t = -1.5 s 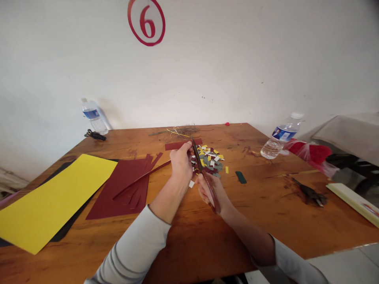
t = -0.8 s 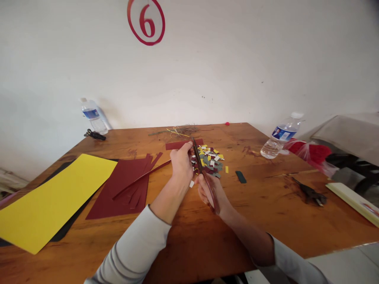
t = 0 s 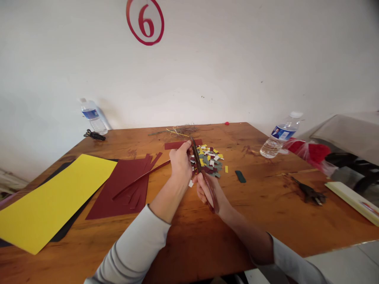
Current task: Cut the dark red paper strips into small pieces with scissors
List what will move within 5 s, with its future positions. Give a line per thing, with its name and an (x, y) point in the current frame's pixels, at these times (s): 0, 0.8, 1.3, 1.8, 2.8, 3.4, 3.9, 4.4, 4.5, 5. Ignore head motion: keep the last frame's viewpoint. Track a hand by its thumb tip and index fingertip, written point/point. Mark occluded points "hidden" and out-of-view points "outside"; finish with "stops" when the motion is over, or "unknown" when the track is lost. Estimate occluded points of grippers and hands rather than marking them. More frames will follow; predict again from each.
left hand: (192, 141)/(189, 148) (192, 141)/(189, 148) (192, 142)/(189, 149) (192, 143)/(190, 148) (194, 142)/(190, 148) (190, 143)/(185, 148) (187, 139)/(182, 142) (191, 143)/(187, 144) stops

